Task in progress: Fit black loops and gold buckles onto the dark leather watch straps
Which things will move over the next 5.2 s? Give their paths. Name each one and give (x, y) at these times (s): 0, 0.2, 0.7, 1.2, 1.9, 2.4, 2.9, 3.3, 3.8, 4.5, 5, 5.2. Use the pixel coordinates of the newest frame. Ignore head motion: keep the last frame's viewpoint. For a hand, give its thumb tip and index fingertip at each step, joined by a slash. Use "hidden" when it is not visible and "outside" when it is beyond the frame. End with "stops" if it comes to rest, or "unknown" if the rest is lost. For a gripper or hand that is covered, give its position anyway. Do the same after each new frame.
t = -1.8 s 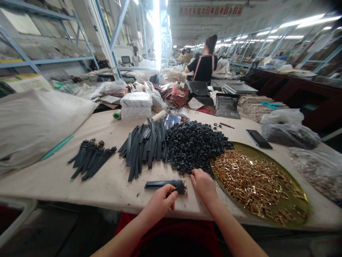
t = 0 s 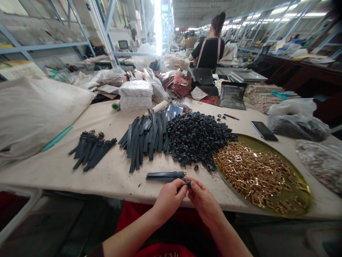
dark leather watch strap with gold buckle: (185, 186) (185, 188) (184, 190) (181, 198) (184, 199) (186, 200) (185, 204) (182, 188) (182, 184) (176, 180) hidden hidden
small black loop: (189, 184) (190, 185) (186, 190) (185, 200) (184, 199) (183, 200) hidden hidden hidden hidden hidden hidden
bunch of buckled dark straps: (167, 176) (167, 176) (167, 176) (167, 176) (167, 176) (167, 176) (167, 176) (167, 176) (167, 176) (169, 177) (99, 148) (81, 148)
left hand: (187, 185)/(188, 191) (188, 190)/(189, 188) (182, 191)/(180, 185) (182, 197)/(179, 193) (185, 200)/(185, 197) (186, 202)/(185, 199) (185, 208)/(189, 198) (184, 195)/(187, 179) (182, 190)/(181, 200) (173, 181)/(174, 177) (102, 151)/(103, 141) (93, 147)/(91, 140)
right hand: (192, 182)/(187, 179) (192, 182)/(188, 178) (191, 187)/(188, 189) (184, 200)/(181, 198) (187, 193)/(186, 195) (186, 198)/(187, 199) (190, 203)/(185, 197) (186, 189)/(183, 184) (187, 185)/(183, 182) (186, 177)/(185, 172) (182, 182)/(182, 174) (181, 182)/(181, 174)

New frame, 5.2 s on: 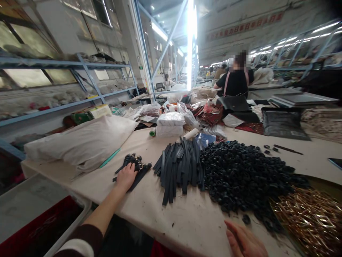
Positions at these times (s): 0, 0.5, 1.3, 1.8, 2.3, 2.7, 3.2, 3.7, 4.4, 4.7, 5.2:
dark leather watch strap: hidden (183, 160) outside (221, 250) (235, 243) (235, 245) (239, 248) (238, 240) (235, 249) outside outside
small black loop: hidden hidden (252, 232) (241, 244) (237, 243) hidden hidden hidden hidden hidden hidden
gold buckle: hidden hidden hidden hidden hidden (324, 217) (313, 227) (260, 236) (253, 248) (250, 255) outside
left hand: (137, 169)/(136, 162) (188, 166)/(187, 162) (239, 246)/(240, 252) (237, 249)/outside (238, 245)/(236, 231) (242, 247)/outside (258, 256)/outside (260, 232)/(256, 237) (250, 241)/(249, 250) (250, 248)/(247, 253) (258, 250)/outside
right hand: (228, 233)/(226, 222) (232, 234)/(228, 223) (255, 227)/(249, 226) (243, 243)/(237, 235) (245, 245)/(235, 239) (318, 230)/(319, 233) (312, 227)/(310, 229) (264, 238)/(263, 247) (259, 251)/outside (258, 256)/outside outside

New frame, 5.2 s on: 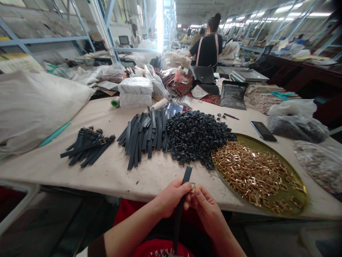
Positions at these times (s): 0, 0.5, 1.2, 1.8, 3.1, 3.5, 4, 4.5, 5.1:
dark leather watch strap: (180, 203) (176, 201) (171, 203) (172, 202) (179, 192) (180, 190) stops
gold buckle: (192, 188) (190, 189) (187, 193) (187, 190) (188, 186) (187, 186) (181, 188) stops
left hand: (193, 183)/(192, 192) (191, 186)/(189, 189) (188, 189)/(186, 194) (188, 187)/(187, 193) (186, 191)/(186, 197) (185, 191)/(184, 195) (185, 191)/(181, 195) (187, 191)/(181, 195) (185, 194)/(178, 195)
right hand: (196, 188)/(195, 200) (195, 186)/(195, 198) (190, 193)/(192, 186) (188, 192)/(187, 195) (191, 185)/(190, 184) (189, 184)/(189, 185) (185, 190)/(184, 188) (184, 194)/(184, 191) (185, 194)/(185, 194)

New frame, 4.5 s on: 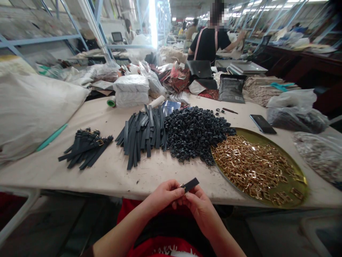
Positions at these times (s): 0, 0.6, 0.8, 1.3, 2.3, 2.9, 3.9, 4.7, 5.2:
dark leather watch strap: (181, 190) (182, 189) (181, 191) (175, 178) (179, 181) (178, 183) (178, 188) (178, 189) (180, 191)
small black loop: hidden hidden hidden (195, 157) (187, 177) (185, 180) (183, 188) (181, 189) (183, 191)
left hand: (187, 190)/(182, 193) (185, 192)/(178, 194) (186, 196)/(178, 197) (178, 178)/(179, 179) (183, 180)/(180, 185) (181, 183)/(180, 188) (180, 187)/(178, 181) (182, 192)/(184, 187) (183, 193)/(183, 190)
right hand: (184, 193)/(184, 189) (185, 192)/(185, 192) (184, 189)/(186, 191) (195, 158)/(196, 159) (189, 176)/(187, 173) (187, 181)/(183, 178) (185, 184)/(180, 183) (184, 184)/(185, 181) (186, 187)/(188, 189)

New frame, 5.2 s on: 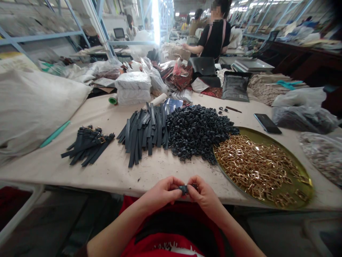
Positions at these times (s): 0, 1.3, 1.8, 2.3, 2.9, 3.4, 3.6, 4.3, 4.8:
dark leather watch strap: (181, 190) (180, 193) (180, 193) (181, 195) (183, 197) (183, 193) (179, 182) (170, 164) (170, 164)
small black loop: (184, 190) (182, 194) (181, 193) (182, 195) (184, 197) (182, 186) (181, 182) (180, 175) (180, 175)
dark leather watch strap: hidden hidden hidden hidden hidden hidden hidden (146, 145) (175, 189)
left hand: (184, 192)/(184, 189) (179, 199)/(179, 210) (183, 197)/(176, 209) (183, 201)/(182, 209) (184, 201)/(179, 214) (184, 196)/(180, 209) (178, 183)/(176, 186) (149, 153)/(146, 145) (182, 181)/(184, 179)
right hand: (187, 186)/(188, 189) (187, 192)/(188, 193) (185, 191)/(186, 192) (187, 193)/(187, 194) (190, 198)/(186, 197) (190, 194)/(184, 188) (185, 180)/(182, 177) (192, 171)/(191, 167) (190, 163)/(188, 165)

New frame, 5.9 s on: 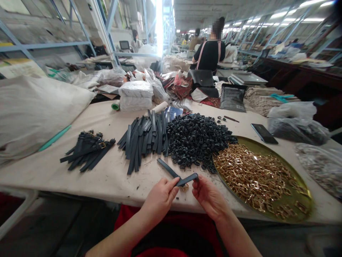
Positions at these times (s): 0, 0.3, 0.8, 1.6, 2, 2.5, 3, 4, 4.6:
dark leather watch strap: (177, 184) (176, 185) (179, 194) (186, 189) (185, 183) (176, 185) (180, 195) (182, 197) (183, 199)
small black loop: (196, 177) (194, 182) (184, 192) hidden hidden hidden hidden hidden hidden
gold buckle: hidden hidden hidden hidden (201, 175) (193, 184) (189, 188) (183, 199) (184, 201)
left hand: (178, 188)/(181, 179) (176, 188)/(178, 181) (184, 194)/(185, 205) (189, 190)/(188, 197) (191, 184)/(190, 188) (179, 184)/(181, 192) (180, 196)/(180, 203) (183, 198)/(181, 204) (185, 200)/(184, 206)
right hand: (199, 177)/(199, 177) (195, 181)/(194, 175) (186, 194)/(184, 190) (227, 167)/(226, 170) (203, 177)/(202, 179) (195, 183)/(194, 178) (191, 187)/(189, 183) (185, 196)/(183, 194) (187, 199)/(185, 200)

